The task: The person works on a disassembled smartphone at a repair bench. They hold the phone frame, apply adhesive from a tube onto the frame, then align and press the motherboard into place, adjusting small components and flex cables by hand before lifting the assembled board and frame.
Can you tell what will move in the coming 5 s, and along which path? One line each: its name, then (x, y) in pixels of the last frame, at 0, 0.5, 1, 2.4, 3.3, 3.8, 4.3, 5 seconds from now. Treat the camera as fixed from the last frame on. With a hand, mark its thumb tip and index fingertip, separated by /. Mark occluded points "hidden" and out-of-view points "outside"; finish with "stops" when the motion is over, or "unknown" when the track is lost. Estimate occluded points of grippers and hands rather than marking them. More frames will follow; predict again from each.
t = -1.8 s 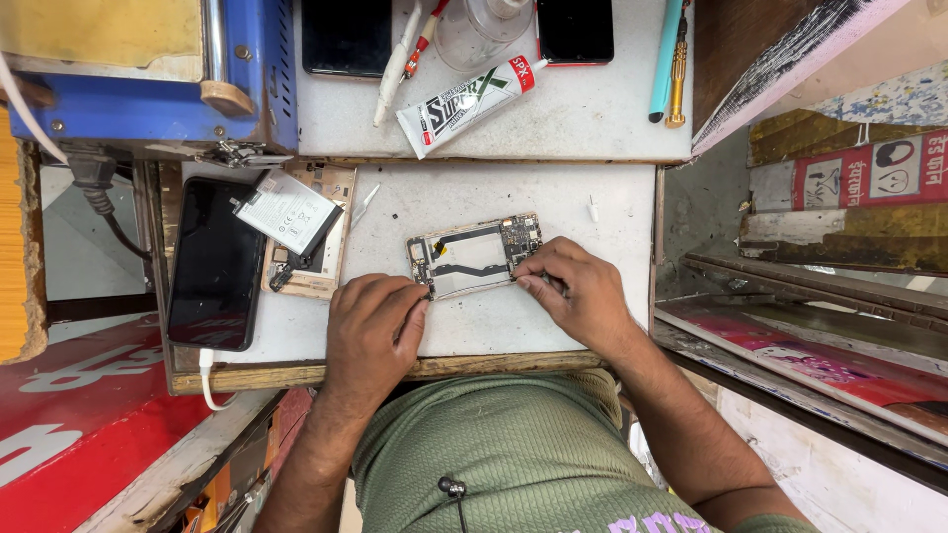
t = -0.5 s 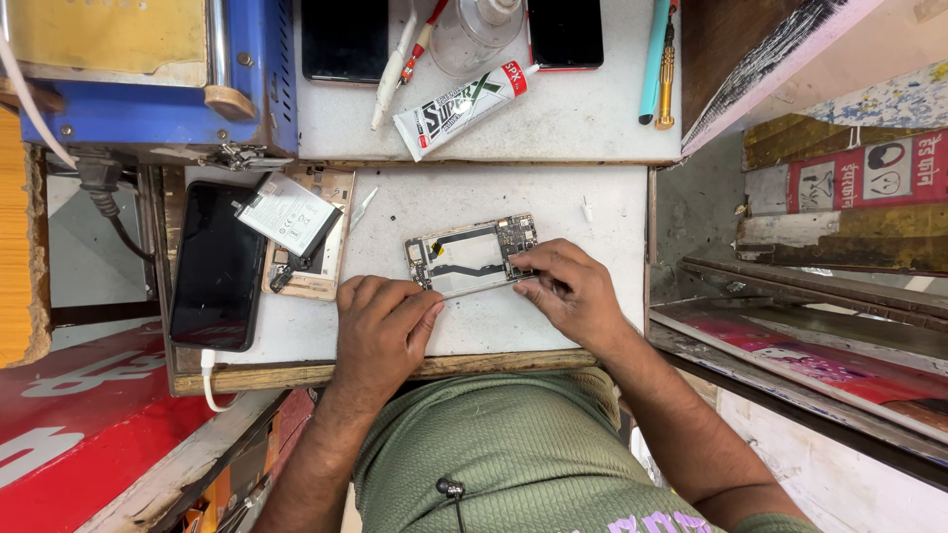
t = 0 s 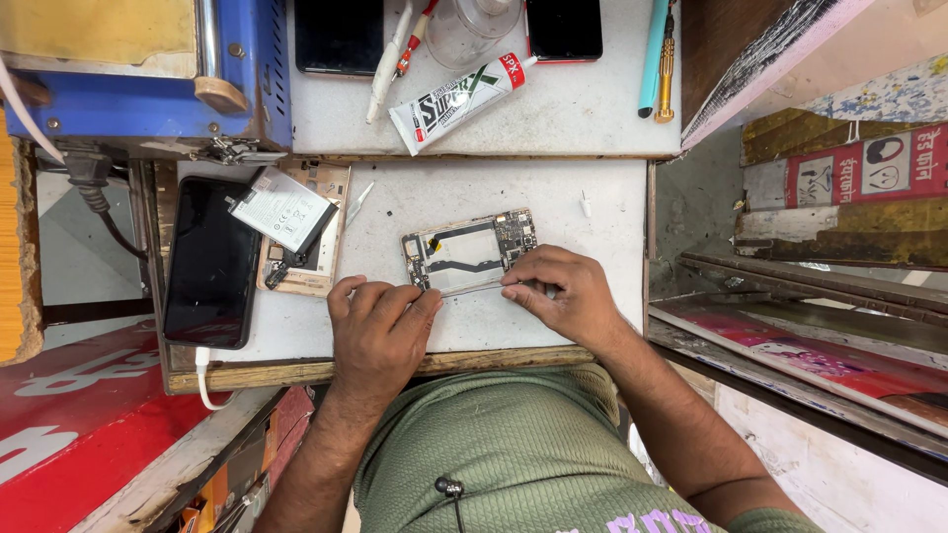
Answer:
left hand: (440, 307)/(433, 294) (440, 306)/(433, 292) (440, 304)/(431, 283) (431, 300)/(426, 290) (417, 316)/(411, 301) (414, 317)/(409, 304) (418, 318)/(413, 304) (420, 324)/(426, 297)
right hand: (506, 295)/(507, 279) (508, 294)/(510, 282) (514, 291)/(516, 282) (581, 243)/(570, 232) (502, 299)/(504, 287) (503, 295)/(504, 284) stops

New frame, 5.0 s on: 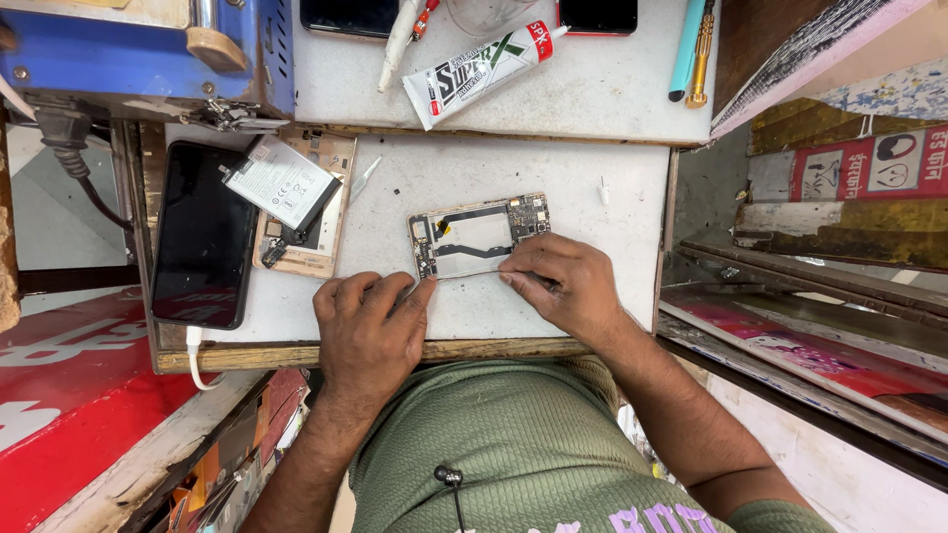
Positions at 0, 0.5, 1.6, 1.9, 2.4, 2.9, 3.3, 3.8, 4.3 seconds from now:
thin white antenna cable: (468, 274) (469, 273) (458, 274) (454, 275) (468, 271) (471, 271) (452, 274) (480, 266) (487, 266)
left hand: (420, 307)/(428, 280) (421, 306)/(427, 282) (429, 307)/(428, 286) (423, 309)/(428, 283) (419, 308)/(428, 283) (428, 281)/(412, 282) (428, 278)/(412, 278) (453, 273)/(418, 274) (469, 270)/(437, 272)
right hand: (503, 277)/(505, 266) (507, 277)/(508, 264) (490, 303)/(473, 274) (490, 300)/(470, 268) (473, 307)/(449, 273) (470, 306)/(450, 275) (480, 296)/(470, 268) (545, 254)/(534, 237) (548, 255)/(539, 234)

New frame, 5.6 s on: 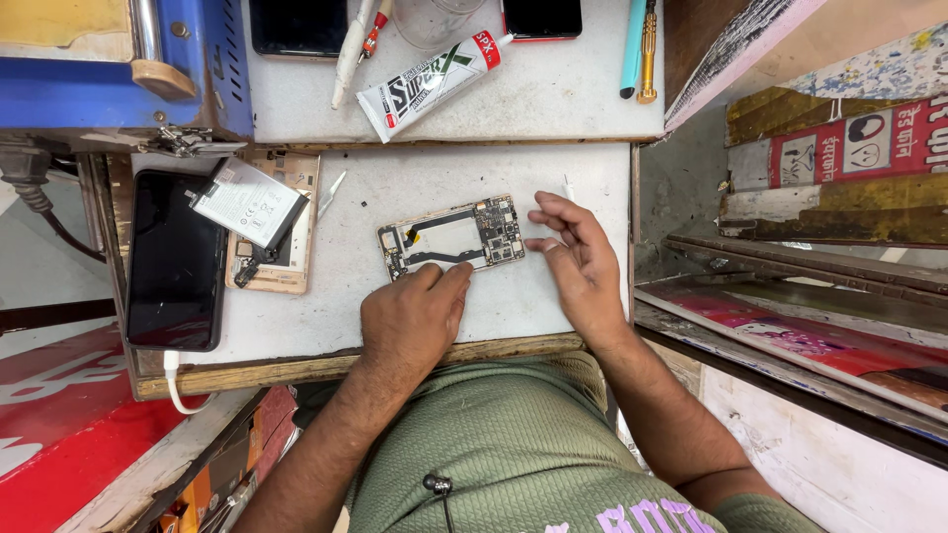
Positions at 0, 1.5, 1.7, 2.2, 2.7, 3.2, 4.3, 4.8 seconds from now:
phone frame with black flex cables: (450, 240) (481, 256) stops
phone motherboard: (499, 230) (460, 221) (453, 230) stops
left hand: (465, 291)/(464, 269) (493, 319)/(472, 277) (433, 268)/(423, 241) (416, 228)/(416, 217) (420, 231)/(414, 223) (440, 272)/(437, 255) (419, 258)/(414, 237) (427, 257)/(419, 239)
right hand: (550, 246)/(544, 205) (509, 247)/(510, 185) (504, 246)/(496, 191) (502, 243)/(491, 192) (513, 250)/(501, 208) (513, 251)/(498, 225) (505, 256)/(491, 226) (471, 292)/(471, 222)

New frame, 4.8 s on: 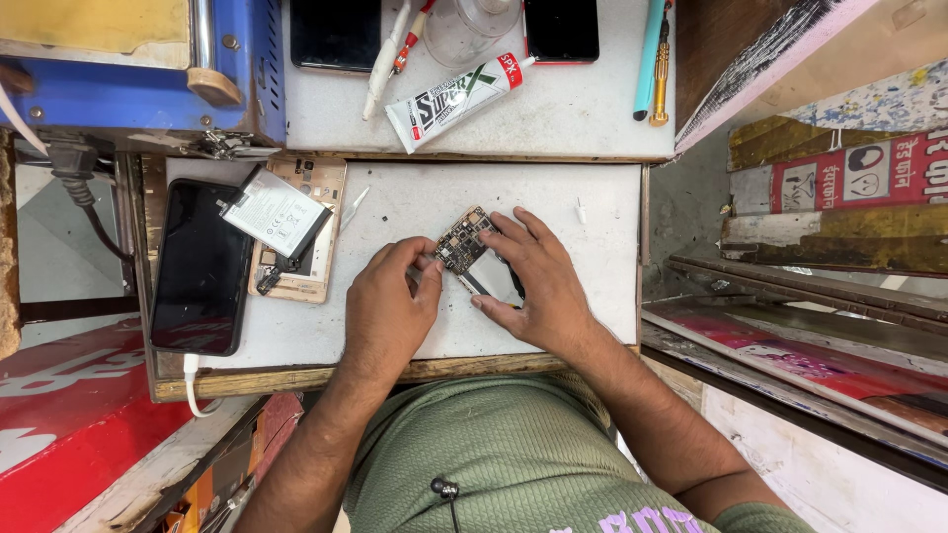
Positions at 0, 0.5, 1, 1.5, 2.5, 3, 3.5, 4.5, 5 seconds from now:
phone motherboard: (465, 240) (467, 243) (466, 246) (465, 251) (489, 276) (466, 254) stops
left hand: (438, 266)/(431, 248) (445, 265)/(444, 246) (440, 269)/(440, 254) (449, 270)/(442, 261) (469, 311)/(470, 288) (447, 279)/(443, 248) (457, 272)/(448, 253) (457, 265)/(445, 251) (460, 264)/(447, 250)
right hand: (479, 302)/(483, 233) (499, 280)/(499, 226) (504, 272)/(500, 224) (505, 270)/(501, 223) (519, 266)/(509, 229) (511, 262)/(499, 229) (503, 257)/(492, 223) (494, 262)/(490, 249) (492, 262)/(492, 247)

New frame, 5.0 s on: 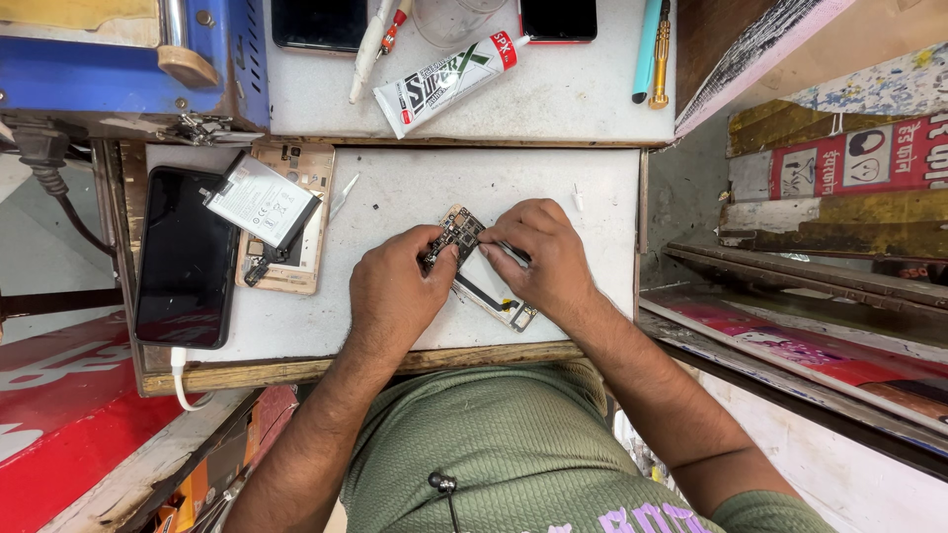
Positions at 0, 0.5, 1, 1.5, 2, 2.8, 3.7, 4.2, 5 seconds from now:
phone motherboard: (455, 241) (453, 236) (474, 285) (486, 283) (492, 289) (495, 289) stops
left hand: (454, 253)/(442, 239) (450, 247)/(438, 236) (467, 299)/(460, 281) (467, 304)/(471, 280) (475, 308)/(478, 289) (476, 311)/(479, 292) (482, 305)/(483, 291) (478, 304)/(478, 287) (478, 297)/(481, 289)
right hand: (488, 251)/(487, 236) (491, 247)/(495, 229) (497, 248)/(486, 228) (502, 262)/(496, 245) (509, 270)/(502, 257) (511, 272)/(504, 261) (512, 267)/(509, 259) stops

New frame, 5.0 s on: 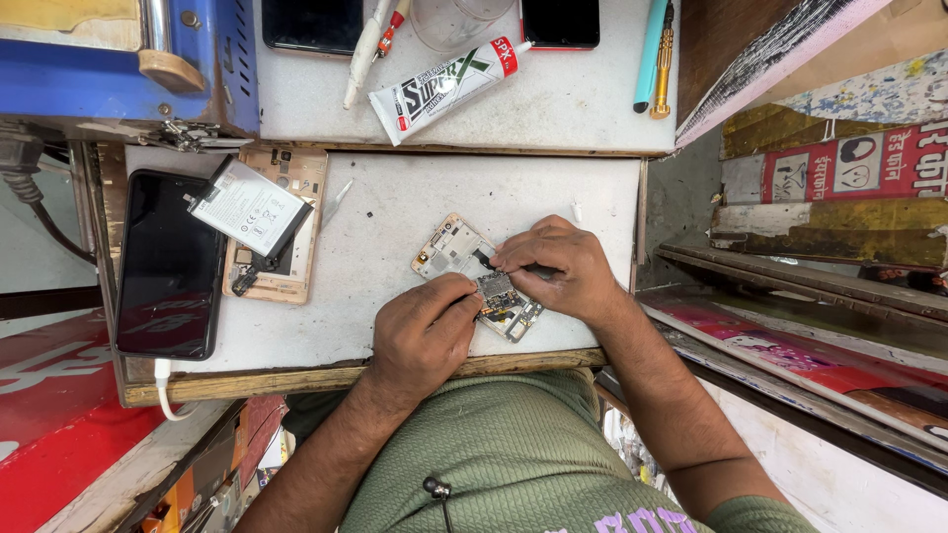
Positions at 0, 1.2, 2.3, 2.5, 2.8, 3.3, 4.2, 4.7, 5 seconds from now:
phone motherboard: (495, 292) (491, 296) (489, 298) (490, 298) (490, 298) (487, 293) (459, 234) (454, 248) (446, 250)
left hand: (473, 304)/(476, 296) (465, 308)/(469, 298) (462, 311)/(468, 301) (461, 312)/(466, 301) (462, 313)/(466, 300) (468, 302)/(463, 292) (453, 237)/(451, 216) (428, 248)/(435, 231) (404, 259)/(401, 235)
right hand: (507, 273)/(507, 268) (505, 274)/(509, 268) (504, 272)/(502, 268) (505, 273)/(503, 268) (508, 274)/(506, 269) (505, 284)/(507, 274) (486, 275)/(477, 252) stops

